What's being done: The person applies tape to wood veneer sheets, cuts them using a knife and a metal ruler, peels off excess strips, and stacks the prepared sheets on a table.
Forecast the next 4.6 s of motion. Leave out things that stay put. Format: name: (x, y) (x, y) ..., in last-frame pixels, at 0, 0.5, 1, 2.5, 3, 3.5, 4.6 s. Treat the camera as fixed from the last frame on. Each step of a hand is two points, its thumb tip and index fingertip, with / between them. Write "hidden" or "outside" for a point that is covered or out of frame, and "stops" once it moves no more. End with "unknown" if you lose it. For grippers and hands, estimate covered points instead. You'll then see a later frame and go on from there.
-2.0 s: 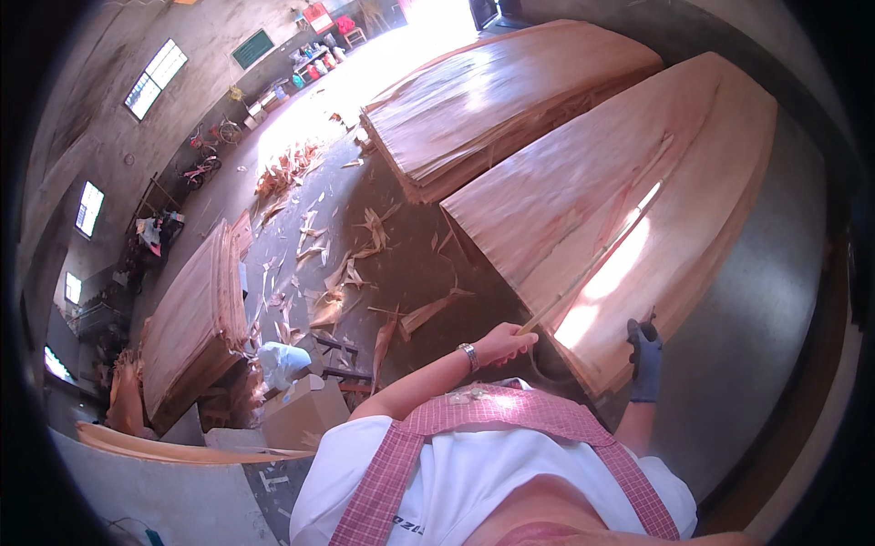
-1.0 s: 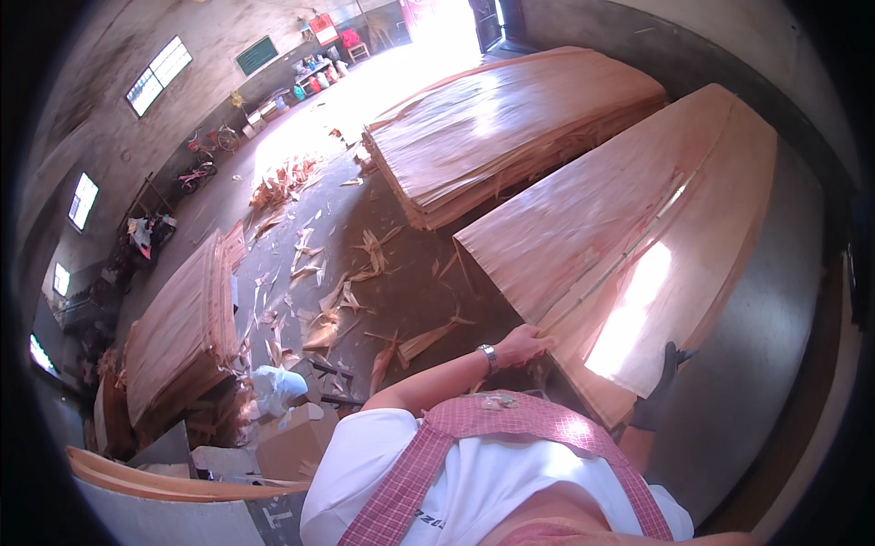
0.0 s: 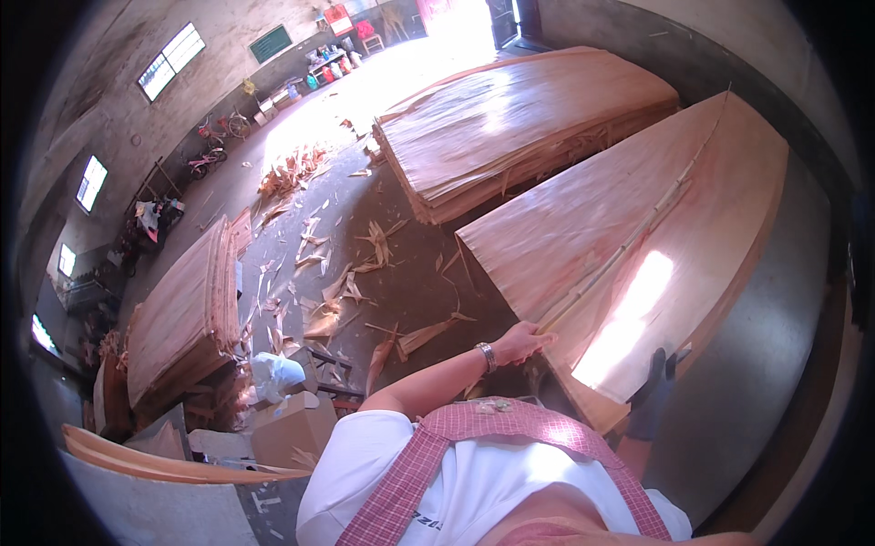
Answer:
long bamboo stick: (651, 224) (629, 244) (518, 295) (580, 220) (590, 309) hidden (701, 440)
utility knife: (675, 358) (668, 367) (582, 228) (547, 262) (619, 292) (673, 493) (647, 509)
large split veneer sheet: (636, 235) (637, 233) (622, 198) (560, 203) (599, 183) (699, 292) (694, 305)
left hand: (556, 336)/(538, 348) (551, 314)/(535, 327) (511, 310)/(501, 306) (481, 255)/(487, 223) (504, 223)/(520, 211) (568, 424)/(589, 419) (595, 416)/(601, 393)
right hand: (661, 354)/(663, 346) (660, 354)/(673, 349) (569, 216)/(579, 212) (540, 244)/(538, 255) (604, 278)/(601, 281) (663, 484)/(661, 481) (665, 501)/(648, 495)

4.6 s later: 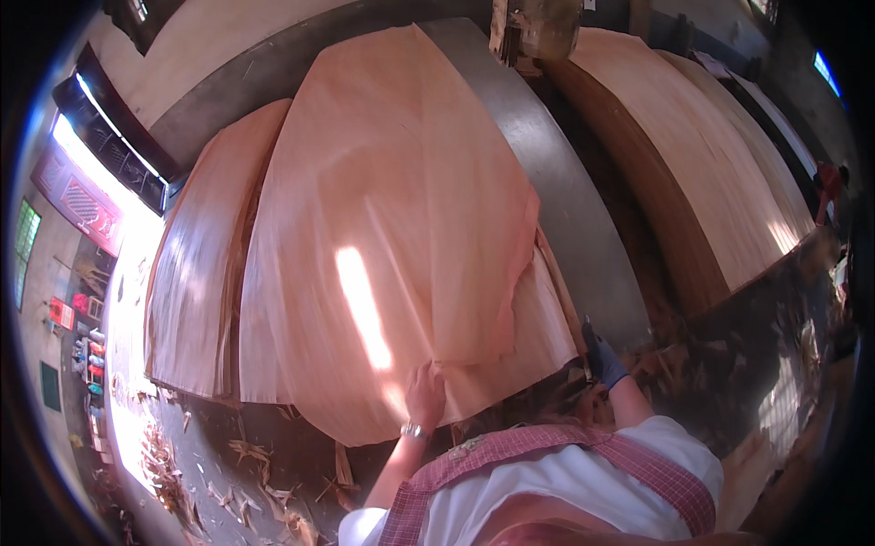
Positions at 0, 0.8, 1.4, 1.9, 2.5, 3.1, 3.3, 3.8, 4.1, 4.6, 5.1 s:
long bamboo stick: (550, 266) (555, 277) (520, 277) hidden hidden hidden hidden hidden (531, 233) (537, 219) (532, 221)
utility knife: (591, 341) (596, 385) (557, 343) hidden hidden hidden hidden hidden hidden hidden hidden
large split veneer sheet: (403, 232) (417, 232) (373, 256) (390, 259) (397, 257) (395, 251) (393, 235) (388, 244) (373, 239) (374, 230) (375, 227)
left hand: (444, 379)/(428, 362) (462, 321)/(455, 330) (439, 366)/(436, 374) (384, 425)/(399, 423) (356, 399)/(362, 397) (377, 395)/(383, 394) (370, 361)/(374, 361) (352, 369)/(358, 370) (336, 349)/(341, 350) (332, 335)/(337, 338) (327, 340)/(333, 343)
right hand: (591, 323)/(578, 334) (588, 387)/(594, 384) (538, 348)/(555, 335) (579, 333)/(596, 316) (604, 307)/(608, 296) (602, 301)/(618, 283) (584, 271)/(587, 263) (574, 296)/(585, 281) (555, 283)/(563, 276) (556, 277)/(561, 269) (550, 281)/(556, 272)

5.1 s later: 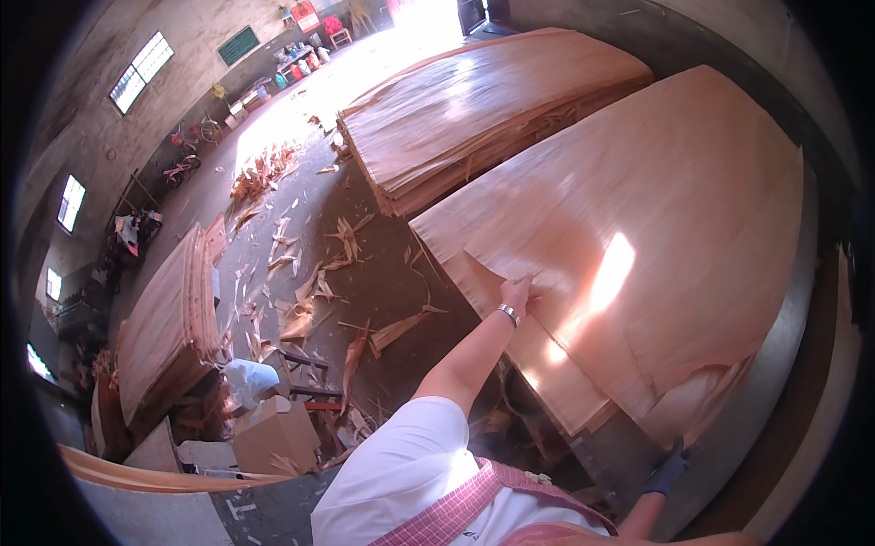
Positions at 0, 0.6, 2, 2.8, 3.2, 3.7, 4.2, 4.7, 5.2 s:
long bamboo stick: (722, 388) (721, 389) (715, 407) (703, 393) (719, 453) (664, 470) (716, 484) (715, 460) (680, 376)
utility knife: hidden (655, 466) (605, 492) (583, 491) outside (551, 533) outside (562, 527) (596, 482)
large split veneer sheet: (656, 253) (680, 250) (683, 274) (677, 275) (676, 288) (681, 297) (689, 305) (679, 292) (684, 306)
left hand: (527, 274)/(526, 280) (510, 274)/(510, 277) (488, 281)/(488, 293) (506, 294)/(500, 300) (512, 297)/(504, 301) (521, 300)/(512, 306) (519, 296)/(512, 302) (509, 289)/(503, 297) (514, 294)/(512, 303)
right hand: (679, 437)/(686, 435) (655, 451)/(655, 462) (608, 469)/(609, 474) (581, 476)/(579, 477) (534, 540)/(531, 543) (550, 522)/(548, 525) outside outside (590, 477)/(598, 477)

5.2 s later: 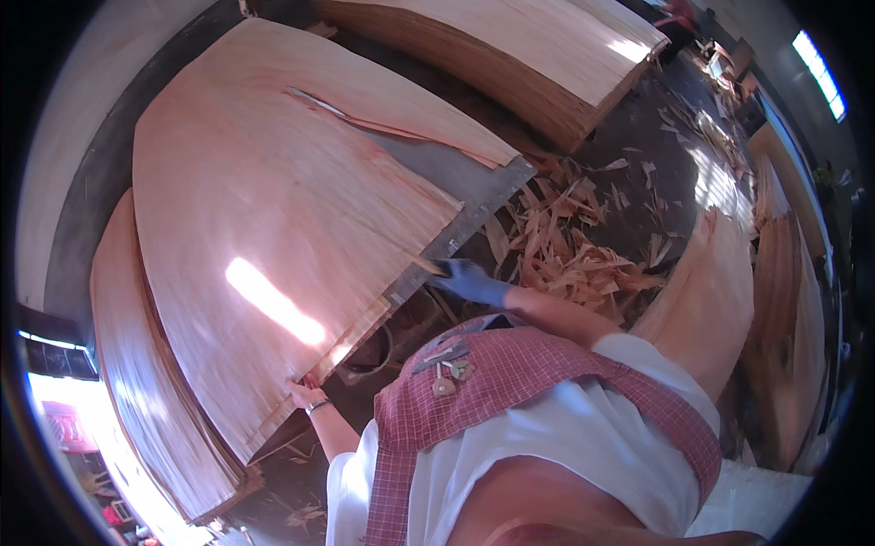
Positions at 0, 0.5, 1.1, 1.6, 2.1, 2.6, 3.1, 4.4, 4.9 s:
long bamboo stick: (335, 207) (263, 234) stops
utility knife: (440, 270) (485, 178) (488, 139) (457, 139) (431, 148) (403, 157) (401, 152) (435, 248) (435, 247)
large split veneer sheet: (287, 205) (293, 201) (303, 217) (308, 227) (307, 225) (309, 220) (311, 210) (266, 187) (266, 187)
long veneer strip: hidden hidden hidden hidden (520, 346) (520, 346) (520, 346) (520, 346) (497, 355)
left hand: (285, 375)/(295, 374) (321, 345)/(323, 346) (475, 172)/(468, 186) (471, 169)/(469, 178) (461, 194)/(455, 201) (469, 199)/(464, 206) (463, 195)/(460, 200) (515, 300)/(515, 314) (492, 346)/(490, 351)
right hand: (432, 280)/(438, 268) (483, 178)/(489, 170) (481, 145)/(476, 132) (458, 141)/(451, 126) (429, 152)/(408, 137) (406, 165)/(387, 160) (405, 157)/(385, 153) (430, 251)/(426, 270) (421, 241)/(412, 250)

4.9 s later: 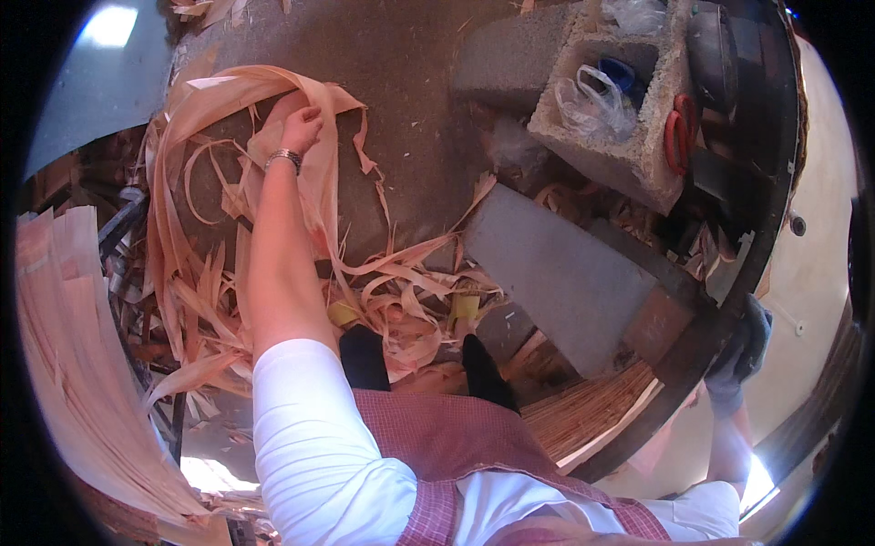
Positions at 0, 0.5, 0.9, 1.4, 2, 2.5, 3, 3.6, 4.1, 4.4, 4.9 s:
utility knife: (717, 327) (716, 329) (721, 476) hidden (746, 524) (638, 536) (680, 487) (746, 414) (743, 304) (751, 293) (678, 387)
long veneer strip: (304, 109) (266, 74) hidden hidden hidden hidden hidden (753, 447) (716, 361) (717, 351) (725, 374)
left hand: (321, 120)/(318, 109) (186, 222)/(193, 124) unknown
right hand: (740, 326)/(747, 301) (716, 313)/(735, 286) (716, 483)/(784, 441) unknown

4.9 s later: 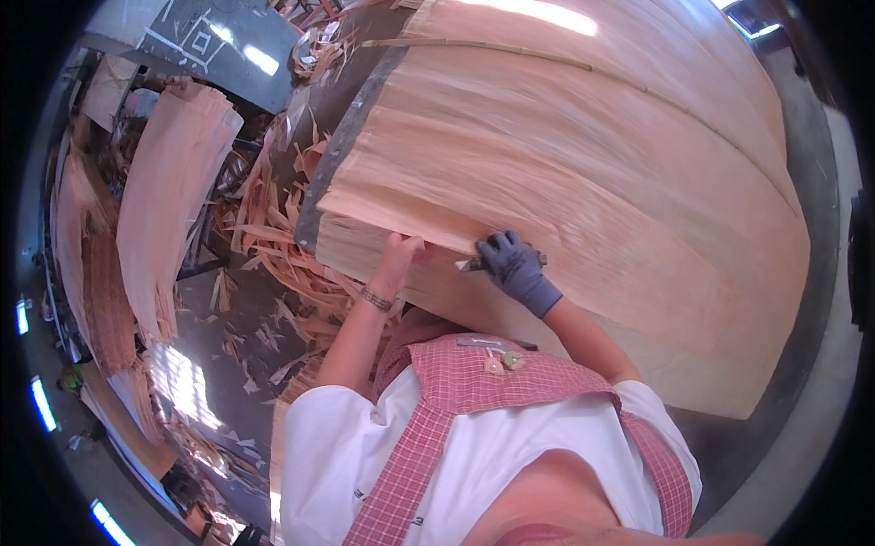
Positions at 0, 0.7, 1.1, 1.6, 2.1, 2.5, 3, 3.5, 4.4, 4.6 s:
utility knife: (487, 262) (507, 269) (492, 271) (495, 219) (489, 217) (482, 217) (480, 228) (388, 205) (507, 261) (577, 288)
long veneer strip: (526, 218) (523, 205) (484, 201) (488, 197) stops
left hand: (420, 238)/(423, 230) (388, 194)/(381, 185) (322, 189)/(335, 175) (360, 181)/(340, 163) (425, 196)/(399, 158) (421, 195)/(396, 155) (414, 196)/(390, 156) (357, 212)/(365, 163) (439, 239)/(442, 203) (425, 234)/(428, 197)
right hand: (486, 267)/(482, 239) (512, 264)/(496, 239) (498, 270)/(480, 246) (495, 222)/(492, 185) (483, 221)/(486, 186) (477, 219)/(485, 186) (479, 231)/(485, 195) (394, 218)/(397, 209) (524, 278)/(513, 261) (587, 300)/(576, 285)

